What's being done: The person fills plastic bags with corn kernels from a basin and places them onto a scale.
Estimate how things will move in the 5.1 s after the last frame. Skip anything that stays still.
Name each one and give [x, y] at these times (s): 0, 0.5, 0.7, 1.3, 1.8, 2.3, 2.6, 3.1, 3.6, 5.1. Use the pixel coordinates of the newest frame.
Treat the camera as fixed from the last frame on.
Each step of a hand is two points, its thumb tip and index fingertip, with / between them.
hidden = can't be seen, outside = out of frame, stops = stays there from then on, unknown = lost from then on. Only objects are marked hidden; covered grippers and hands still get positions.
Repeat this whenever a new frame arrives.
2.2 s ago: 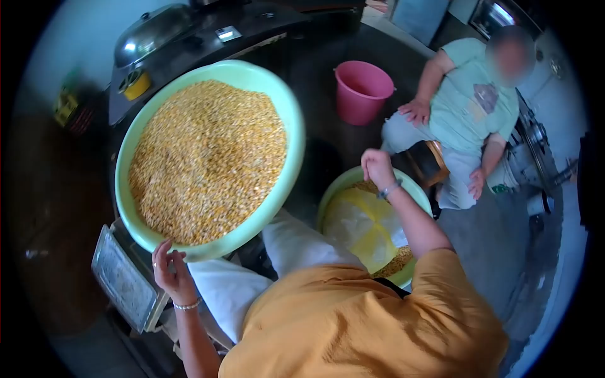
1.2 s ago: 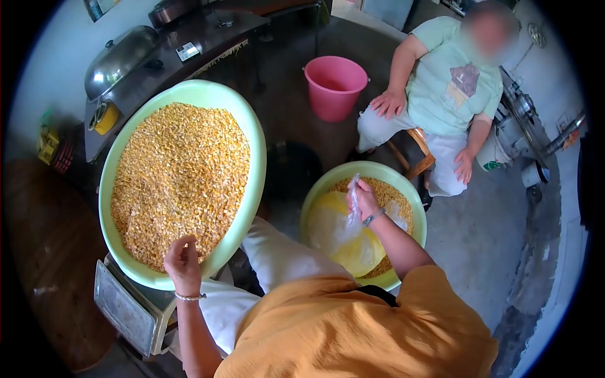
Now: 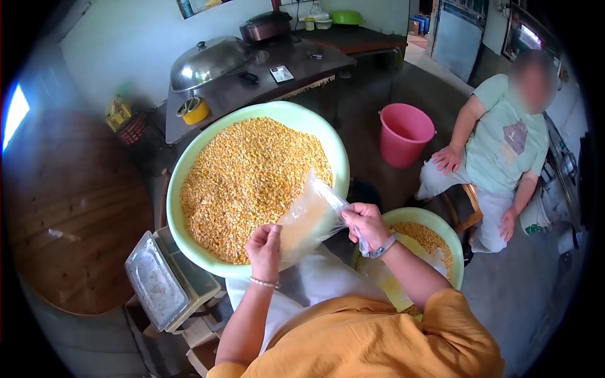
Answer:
clear plastic bag: [308, 216] [292, 234] [297, 236] [286, 227] [264, 222] [242, 233] [246, 227] [243, 222] [236, 227] [238, 221]
left hand: [276, 224]/[279, 229] [275, 223]/[279, 228] [293, 235]/[293, 233] [262, 225]/[260, 215] [253, 221]/[250, 226] [216, 222]/[210, 214] [254, 237]/[251, 229] [256, 238]/[249, 216] [217, 234]/[207, 221] [216, 228]/[207, 220]
right hand: [343, 214]/[340, 218] [312, 240]/[303, 218] [302, 217]/[300, 212] [289, 203]/[288, 199] [271, 200]/[265, 193] [276, 233]/[273, 237] [270, 229]/[260, 220] [262, 217]/[251, 213] [257, 245]/[251, 241] [259, 201]/[261, 192]

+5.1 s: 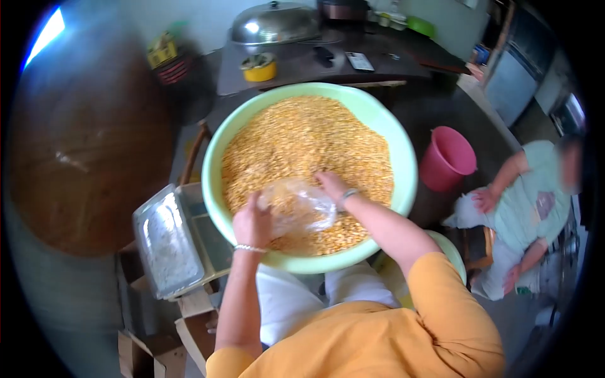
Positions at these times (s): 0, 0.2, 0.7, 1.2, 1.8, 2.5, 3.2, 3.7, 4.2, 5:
left hand: [268, 208]/[260, 196] [263, 200]/[256, 193] [267, 203]/[255, 194] [264, 205]/[259, 199] [268, 206]/[265, 203] [269, 201]/[264, 208] [266, 205]/[261, 198] stops
right hand: [314, 186]/[316, 178] [315, 188]/[320, 193] [321, 156]/[320, 167] [273, 200]/[269, 196] [308, 221]/[313, 220] [318, 186]/[320, 178] [321, 177]/[327, 185] [270, 201]/[277, 206] [342, 158]/[338, 155] [322, 190]/[329, 191]

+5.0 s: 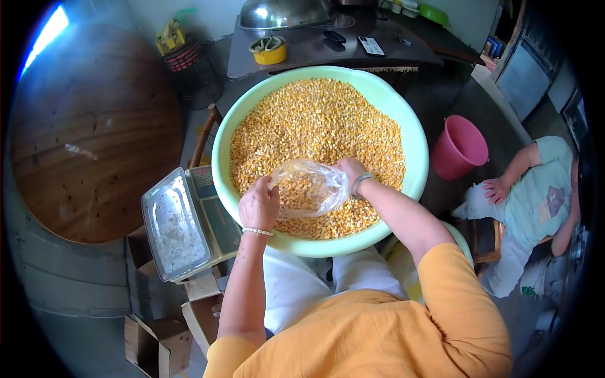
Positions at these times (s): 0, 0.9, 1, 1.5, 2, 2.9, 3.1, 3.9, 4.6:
clear plastic bag: [307, 188] [309, 189] [309, 189] [306, 189] [299, 190] [310, 191] [309, 190] [309, 190] [303, 200]
right hand: [332, 173]/[338, 175] [363, 131]/[363, 143] [364, 129]/[364, 141] [301, 143]/[314, 160] [314, 177]/[302, 173] [338, 150]/[334, 152] [354, 165]/[355, 164] [341, 164]/[349, 172] [288, 175]/[298, 184]

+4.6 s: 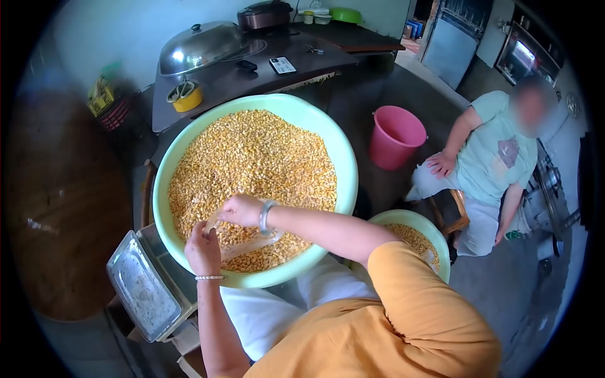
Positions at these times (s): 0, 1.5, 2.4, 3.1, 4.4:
right hand: [220, 218]/[233, 223] [261, 180]/[270, 186] [237, 185]/[230, 190] [262, 202]/[272, 202] [249, 188]/[241, 193]

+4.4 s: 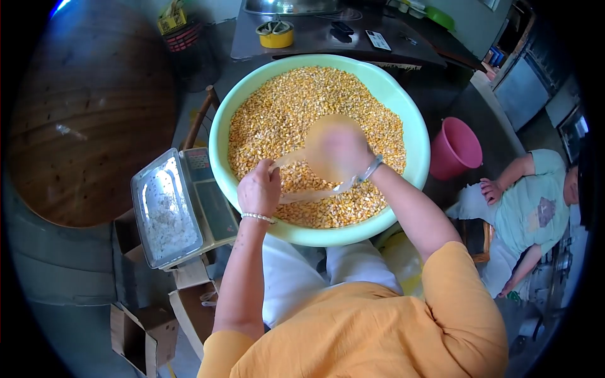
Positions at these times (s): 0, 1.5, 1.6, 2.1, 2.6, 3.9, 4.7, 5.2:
clear plastic bag: [307, 179] [310, 176] [306, 178] [312, 177] [323, 170] [317, 167] [301, 174] [313, 174]
left hand: [275, 169]/[271, 167] [275, 170]/[272, 164] [273, 170]/[271, 164] [275, 170]/[271, 163] [321, 185]/[320, 171] [358, 219]/[351, 191] [358, 221]/[347, 195] [355, 224]/[351, 198]
right hand: [331, 141]/[321, 143] [308, 140]/[315, 151] [294, 154]/[300, 162] [335, 148]/[339, 145] [336, 160]/[342, 169] [367, 150]/[366, 143] [305, 163]/[309, 163] [332, 148]/[340, 135]

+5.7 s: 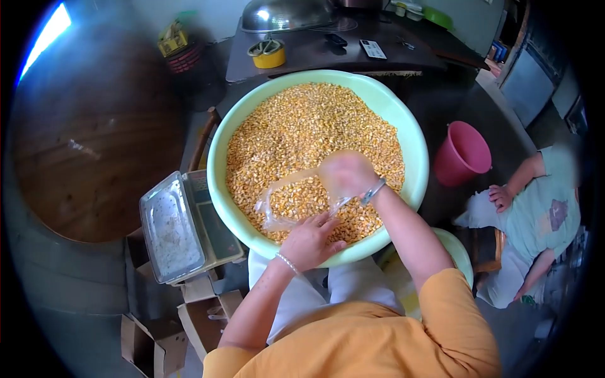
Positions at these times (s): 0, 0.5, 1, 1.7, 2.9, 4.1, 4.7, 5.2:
left hand: [341, 243]/[338, 220] [271, 203]/[261, 189] [278, 201]/[261, 181] [262, 193]/[258, 199] [264, 199]/[259, 188] [261, 195]/[258, 198] [253, 196]/[250, 189] [259, 198]/[258, 189]
right hand: [327, 168]/[333, 175] [347, 151]/[344, 156] [337, 188]/[344, 185] [283, 167]/[297, 176] [308, 212]/[310, 210] [340, 160]/[344, 168] [270, 197]/[263, 196] [323, 225]/[326, 226]

